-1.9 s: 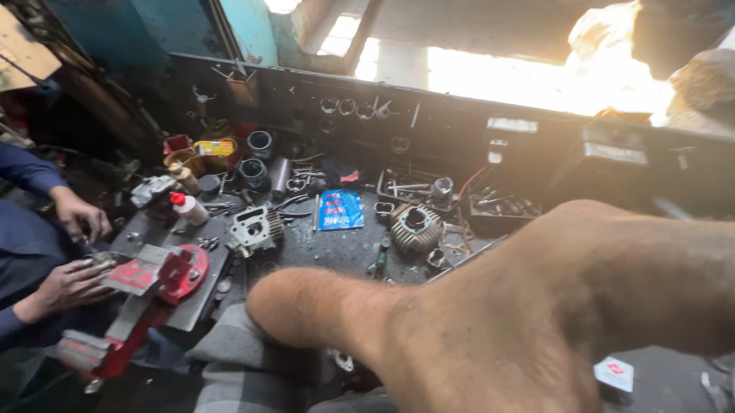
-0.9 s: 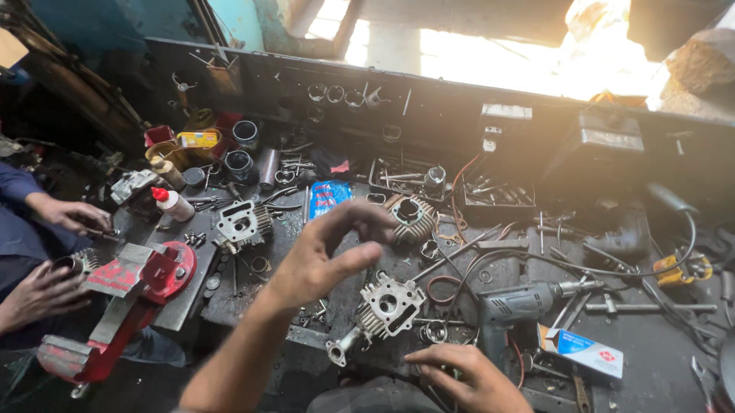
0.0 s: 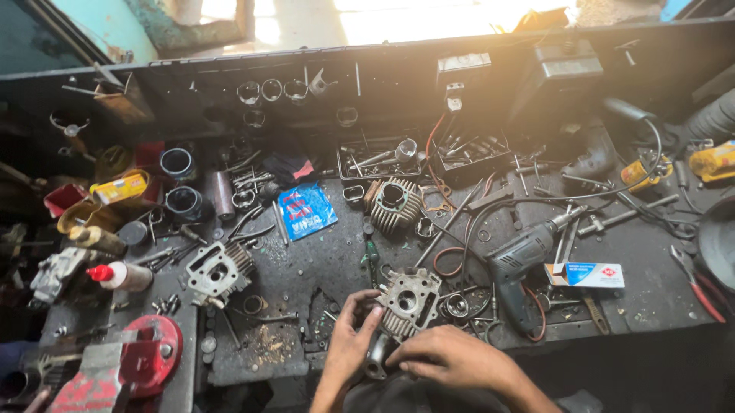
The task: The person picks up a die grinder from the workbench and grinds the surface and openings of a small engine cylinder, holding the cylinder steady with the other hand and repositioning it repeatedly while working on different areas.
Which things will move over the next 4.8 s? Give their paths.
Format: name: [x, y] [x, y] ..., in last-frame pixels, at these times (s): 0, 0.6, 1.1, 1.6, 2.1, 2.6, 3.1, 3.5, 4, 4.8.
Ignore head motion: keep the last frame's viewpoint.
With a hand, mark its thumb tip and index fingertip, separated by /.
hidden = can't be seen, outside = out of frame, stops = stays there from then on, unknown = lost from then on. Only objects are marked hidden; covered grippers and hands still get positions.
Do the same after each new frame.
gray corded drill with grinding bit: [523, 256] [523, 256] [523, 256] [523, 256] [524, 248] [588, 262] [583, 303] [549, 311] [548, 297] [482, 314]
silver finned cylinder head with intake pipe: [405, 304] [406, 295] [418, 282] [413, 296] stops
left hand: [380, 311]/[378, 295] [405, 297]/[406, 281] [453, 288]/[448, 274] [409, 267]/[401, 253] [405, 312]/[385, 298] [407, 304]/[407, 291] [553, 231]/[574, 233] [564, 237]/[562, 228] [541, 236]/[538, 213] [435, 260]/[457, 257]
right hand: [408, 371]/[394, 366] [414, 355]/[403, 345] [509, 291]/[506, 268] [533, 286]/[533, 268] [498, 289]/[524, 267] [583, 300]/[587, 293] [612, 407]/[578, 365] [550, 367]/[552, 345] [557, 364]/[557, 324] [538, 377]/[524, 299]

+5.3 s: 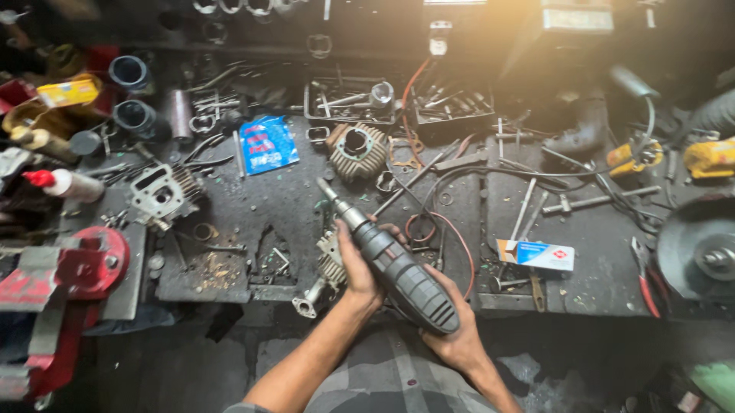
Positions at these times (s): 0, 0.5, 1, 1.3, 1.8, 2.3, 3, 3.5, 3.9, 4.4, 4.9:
gray corded drill with grinding bit: [400, 273] [418, 275] [501, 268] [516, 270] [488, 283] [442, 275] [311, 202] [233, 241] [232, 273] [398, 273] [445, 277]
silver finned cylinder head with intake pipe: [333, 259] [333, 259] [333, 259] [352, 246] [325, 244] [323, 248] [306, 253] [316, 261] [336, 266] [326, 249] [330, 245]
left hand: [335, 223]/[373, 221] [349, 216]/[393, 217] [381, 245]/[380, 226] [327, 284]/[302, 272] [265, 228]/[259, 216] [250, 204]/[279, 210] [243, 211]/[252, 218] [237, 216]/[254, 220] [246, 221]/[261, 224] [251, 251]/[265, 256] [248, 256]/[270, 246]
right hand: [425, 330]/[428, 268] [424, 336]/[441, 274] [482, 318]/[470, 293] [484, 322]/[473, 294] [497, 330]/[484, 296] [488, 328]/[471, 292] [338, 194]/[307, 168] [245, 228]/[253, 223] [265, 261]/[279, 247] [453, 308]/[410, 249] [489, 327]/[472, 268]

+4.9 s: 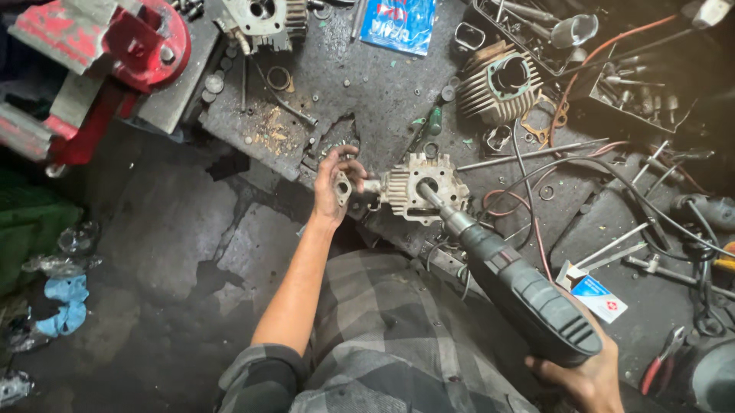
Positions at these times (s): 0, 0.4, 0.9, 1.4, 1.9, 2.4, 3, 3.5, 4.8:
gray corded drill with grinding bit: [523, 289] [501, 263] [483, 297] [533, 299] [538, 204] [396, 110] [444, 280] [534, 205] [475, 305]
silver finned cylinder head with intake pipe: [423, 188] [412, 178] [419, 185] [411, 180] [398, 171] [404, 186] [413, 184] [410, 187] [425, 193]
left hand: [331, 149]/[355, 150] [328, 153]/[344, 168] [346, 192]/[350, 216] [320, 123]/[332, 135] [337, 122]/[344, 140] [336, 116]/[346, 133] [344, 121]/[352, 137] [347, 115]/[354, 134] [345, 186]/[348, 203]
right hand: [545, 364]/[560, 300] [532, 336]/[533, 249] [515, 367]/[520, 285] [537, 369]/[543, 332] [595, 274]/[566, 196] [479, 130]/[441, 98] [486, 363]/[464, 253] [589, 268]/[559, 215] [503, 382]/[503, 287]

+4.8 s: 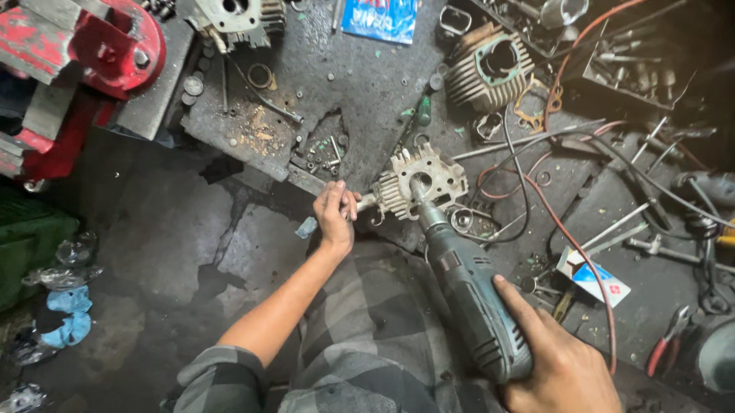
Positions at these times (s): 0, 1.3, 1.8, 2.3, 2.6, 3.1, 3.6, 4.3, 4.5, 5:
gray corded drill with grinding bit: [473, 296] [528, 183] [347, 133] [460, 267] [563, 276] [556, 284] [468, 270] [396, 166] [404, 152] [493, 258]
silver finned cylinder head with intake pipe: [418, 184] [395, 169] [401, 182] [408, 172] [411, 177] [404, 175] [404, 168] [399, 164] [400, 168] [374, 178]
left hand: [335, 180]/[339, 198] [315, 110]/[334, 114] [314, 104]/[325, 95] [323, 149]/[327, 145] [361, 203]/[357, 193] [423, 217]/[392, 193] [428, 226]/[379, 188] [414, 223]/[374, 194] [413, 223]/[372, 194] [322, 200]/[317, 162]
right hand: [505, 372]/[500, 276] [582, 246]/[546, 164] [408, 131]/[384, 95] [524, 342]/[481, 244] [576, 344]/[573, 286] [564, 350]/[561, 299] [496, 334]/[500, 266] [456, 166]/[395, 141] [469, 158]/[396, 127] [536, 331]/[520, 239]

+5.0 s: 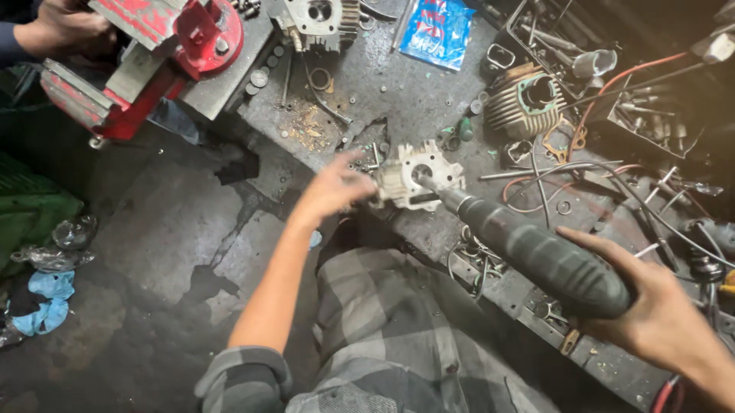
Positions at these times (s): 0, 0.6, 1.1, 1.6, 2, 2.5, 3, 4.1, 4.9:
gray corded drill with grinding bit: [537, 252] [544, 292] [516, 280] [534, 247] [486, 236] [484, 234] [568, 165] [529, 214] [461, 171]
silver finned cylinder head with intake pipe: [418, 178] [436, 169] [446, 168] [435, 162] [433, 141] [443, 130] [457, 139] [441, 126] [421, 120]
left hand: [368, 191]/[365, 158] [424, 122]/[423, 107] [445, 150]/[461, 128] [425, 136]/[434, 134] [419, 123]/[430, 118] [431, 112]/[440, 109] [454, 107]/[462, 107] [431, 105]/[448, 99] [430, 107]/[451, 98]
right hand: [576, 323]/[567, 235] [547, 357]/[546, 322] [528, 349]/[539, 280] [540, 308]/[551, 243] [486, 299]/[513, 234] [478, 295]/[507, 237] [611, 223]/[590, 195] [551, 271]/[542, 233] [508, 199]/[493, 160]

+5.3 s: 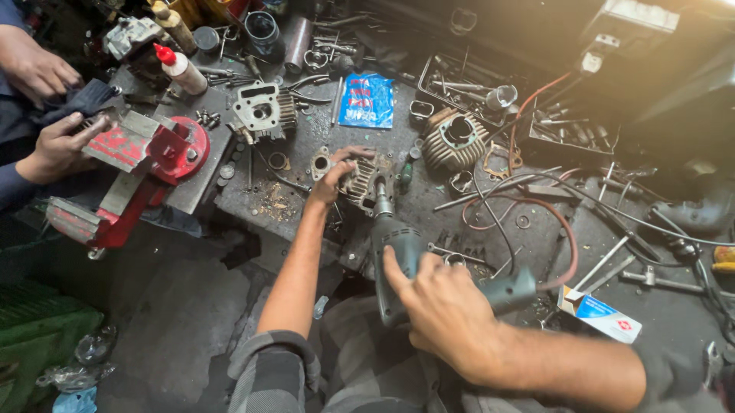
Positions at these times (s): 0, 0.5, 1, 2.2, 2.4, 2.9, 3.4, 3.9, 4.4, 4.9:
gray corded drill with grinding bit: [400, 264] [510, 295] [506, 290] [524, 322] [515, 312] [477, 269] [466, 310] [498, 329] [520, 296] [546, 277]
silver finned cylinder head with intake pipe: [365, 181] [382, 198] [391, 206] [391, 206] [388, 205] [380, 199] [388, 204] [389, 207] [389, 203] [387, 196]
left hand: [355, 162]/[376, 152] [363, 170]/[387, 160] [384, 192]/[395, 181] [380, 193]/[392, 182] [379, 192]/[390, 182] [376, 191]/[382, 179] [380, 196]/[387, 183] [377, 190]/[396, 187] [385, 192]/[398, 183] [385, 189]/[395, 182]
right hand: [425, 331]/[393, 248] [515, 354]/[506, 318] [527, 358]/[529, 288] [522, 392]/[532, 338] [521, 382]/[532, 319] [530, 328]/[495, 249] [491, 378]/[493, 307] [509, 397]/[525, 323] [555, 365]/[540, 281] [587, 326]/[554, 259]

